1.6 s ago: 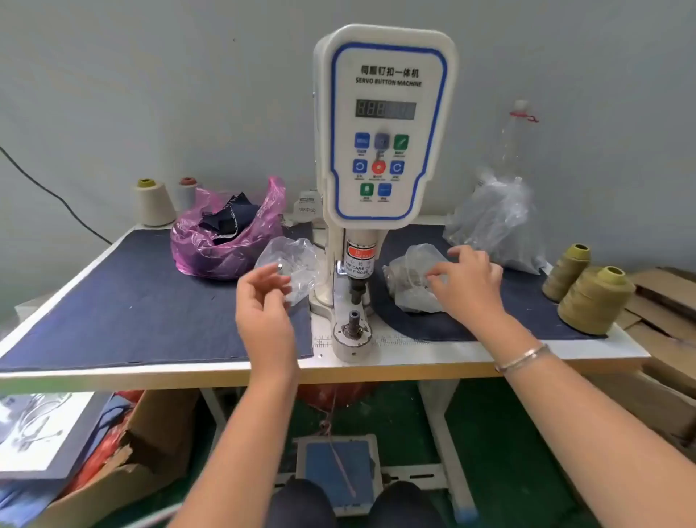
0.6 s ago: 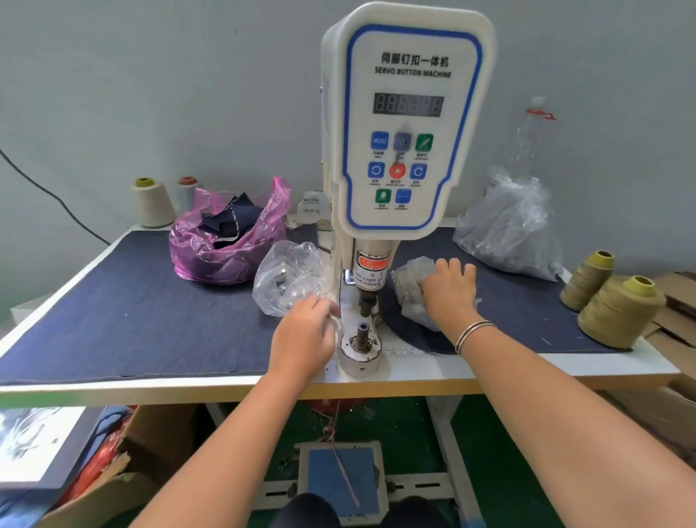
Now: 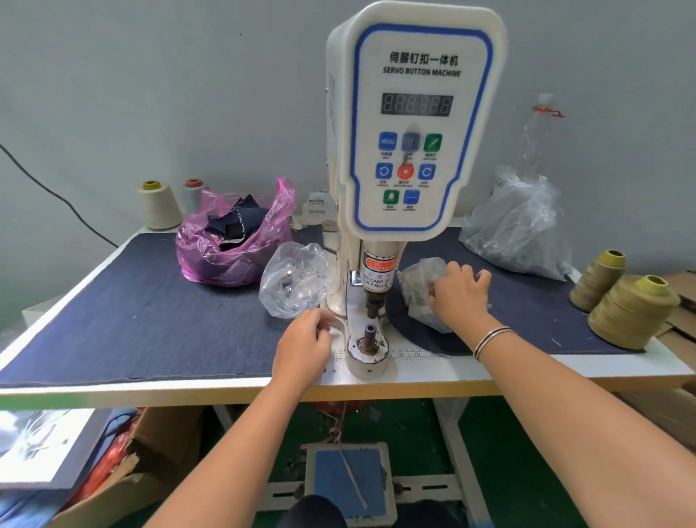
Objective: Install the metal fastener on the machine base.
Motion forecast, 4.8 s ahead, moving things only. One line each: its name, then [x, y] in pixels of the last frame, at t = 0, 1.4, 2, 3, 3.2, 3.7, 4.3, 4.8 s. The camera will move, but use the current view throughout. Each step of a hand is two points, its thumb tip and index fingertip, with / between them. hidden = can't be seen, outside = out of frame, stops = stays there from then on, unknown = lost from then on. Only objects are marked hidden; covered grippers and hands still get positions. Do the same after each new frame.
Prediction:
left hand: [320, 328]/[338, 324] [321, 328]/[337, 326] [324, 327]/[336, 326] [290, 294]/[308, 280] [270, 297]/[279, 283] [285, 289]/[286, 289] [289, 286]/[297, 283] [280, 294]/[289, 296]
right hand: [432, 289]/[438, 286] [373, 321]/[378, 331] [372, 319]/[367, 328] [402, 302]/[389, 308] [398, 314]/[388, 316] stops

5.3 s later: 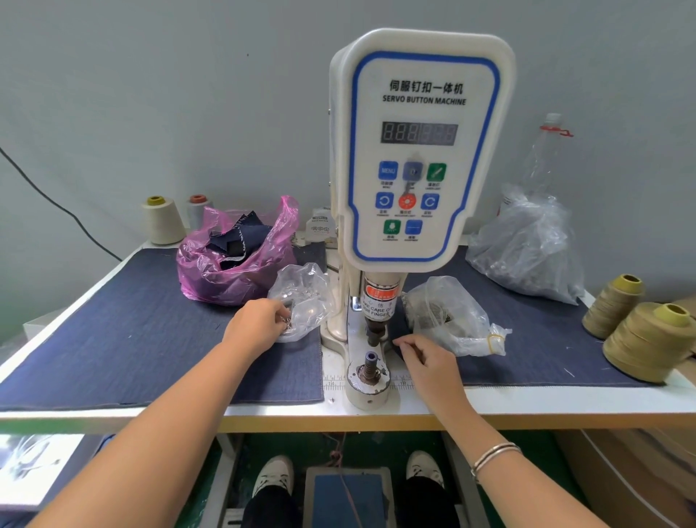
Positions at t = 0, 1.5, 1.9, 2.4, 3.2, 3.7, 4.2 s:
small silver rivet tack: hidden hidden hidden [297, 306] [363, 356] [372, 351] [371, 350]
left hand: [277, 322]/[287, 316] [279, 319]/[280, 323] [268, 309]/[269, 314] [296, 309]/[296, 314] [363, 356]/[361, 366] [287, 369]/[289, 368] [271, 386]/[272, 387]
right hand: [403, 345]/[393, 341] [401, 346]/[391, 342] [400, 347]/[391, 343] [405, 344]/[397, 336] [363, 357]/[368, 356] [371, 353]/[375, 353] [373, 356]/[378, 352]

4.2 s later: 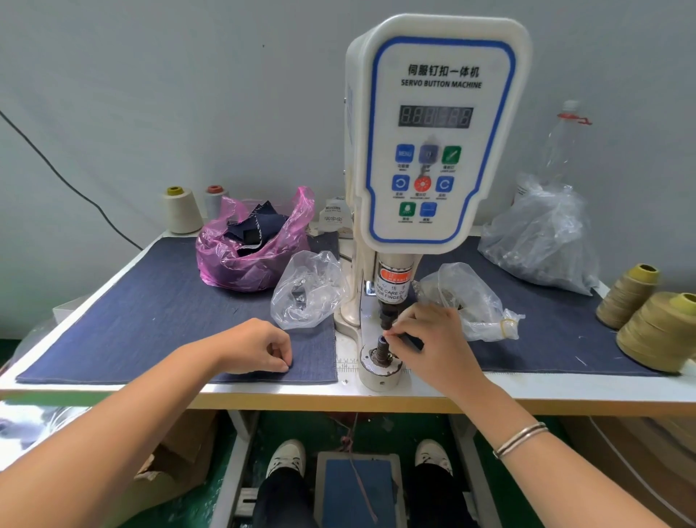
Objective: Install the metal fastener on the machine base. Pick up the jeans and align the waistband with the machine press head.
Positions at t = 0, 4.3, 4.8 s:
blue ripped denim shorts: hidden [435, 459] [340, 445]
left hand: [287, 367]/[288, 368] [252, 409]/[280, 391] [314, 308]/[317, 329]

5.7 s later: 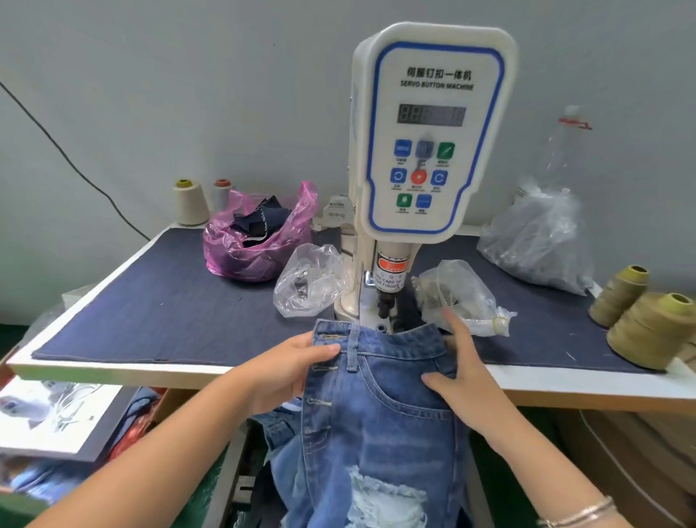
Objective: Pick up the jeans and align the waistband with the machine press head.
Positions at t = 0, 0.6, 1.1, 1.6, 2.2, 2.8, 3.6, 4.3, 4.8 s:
blue ripped denim shorts: [375, 425] [380, 420] [383, 401] [381, 397] [383, 398] [381, 398] [380, 401] [383, 400] [370, 394]
small brass rivet cap: hidden hidden hidden hidden hidden hidden hidden [380, 330] [352, 346]
left hand: [343, 346]/[356, 345] [364, 339]/[378, 332] [362, 311]/[374, 309] [366, 313]/[377, 312] [367, 314]/[375, 312] [365, 313]/[376, 312] [364, 315]/[374, 312] [363, 316]/[373, 311] [347, 321]/[363, 318]
right hand: [418, 371]/[431, 307] [399, 397]/[397, 389] [397, 333]/[384, 326] [393, 326]/[384, 321] [392, 331]/[383, 324] [393, 332]/[383, 324] [392, 333]/[383, 326] [394, 323]/[381, 326] [397, 328]/[391, 337]

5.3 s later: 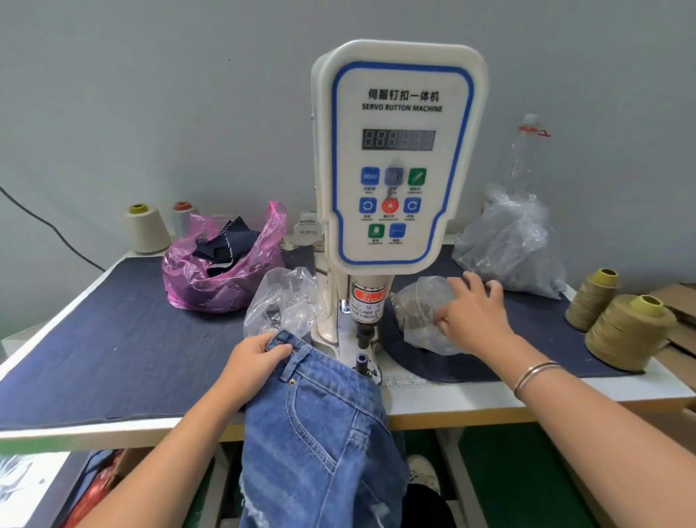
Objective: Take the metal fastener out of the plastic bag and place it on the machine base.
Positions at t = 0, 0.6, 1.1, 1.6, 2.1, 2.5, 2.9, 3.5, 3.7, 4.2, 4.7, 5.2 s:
blue ripped denim shorts: [321, 438] [322, 441] [323, 442] [321, 441] [323, 440] [323, 441] [322, 443] [322, 444] [322, 444] [321, 442] [308, 454] [310, 450]
small brass rivet cap: [293, 381] [302, 385] [301, 386] [300, 386] [304, 385] [303, 384] [302, 385] [302, 385] [302, 385] [306, 389] hidden hidden
small brass rivet cap: hidden hidden hidden hidden hidden [397, 331] [366, 347] [364, 347] [364, 347] hidden hidden hidden
left hand: [290, 347]/[292, 354] [292, 348]/[287, 366] [292, 348]/[287, 365] [291, 348]/[287, 364] [292, 348]/[287, 364] [294, 346]/[288, 363] [292, 347]/[288, 361] [293, 346]/[288, 362] [292, 347]/[287, 363] [296, 354]/[285, 366] [291, 355]/[293, 368] [290, 355]/[287, 373]
right hand: [437, 317]/[434, 316] [437, 312]/[431, 311] [430, 310]/[429, 312] [432, 314]/[437, 319] [433, 316]/[435, 322] [391, 326]/[393, 340] [360, 343]/[358, 356] [359, 345]/[357, 358] [360, 347]/[355, 356] [360, 366]/[353, 359] [279, 308]/[277, 312] [285, 309]/[281, 310]

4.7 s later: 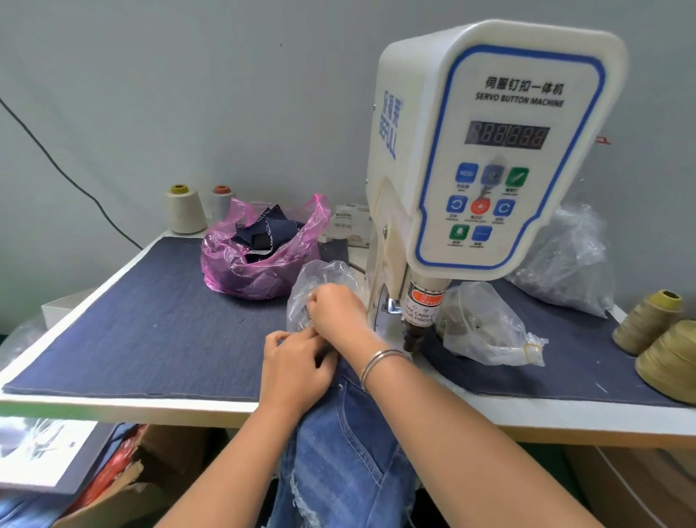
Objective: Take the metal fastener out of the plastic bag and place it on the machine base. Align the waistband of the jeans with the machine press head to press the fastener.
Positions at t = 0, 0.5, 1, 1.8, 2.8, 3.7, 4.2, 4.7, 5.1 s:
blue ripped denim shorts: [343, 452] [343, 448] [344, 451] [346, 449] [348, 454] [359, 450] [381, 444] [393, 432] [391, 431]
small brass rivet cap: hidden hidden hidden [340, 386] [340, 386] [349, 391] [364, 377] [354, 343] hidden
left hand: [330, 350]/[330, 363] [328, 349]/[323, 367] [330, 350]/[325, 365] [329, 345]/[320, 363] [329, 343]/[321, 359] [342, 345]/[356, 345] [354, 330]/[367, 337] [338, 312]/[351, 316] [364, 352]/[363, 336]
right hand: [317, 300]/[314, 305] [321, 302]/[316, 302] [313, 306]/[315, 307] [409, 360]/[410, 361] [402, 359]/[401, 358] [398, 413]/[412, 372] [435, 422]/[411, 409] [413, 335]/[398, 333] [407, 326]/[393, 323]

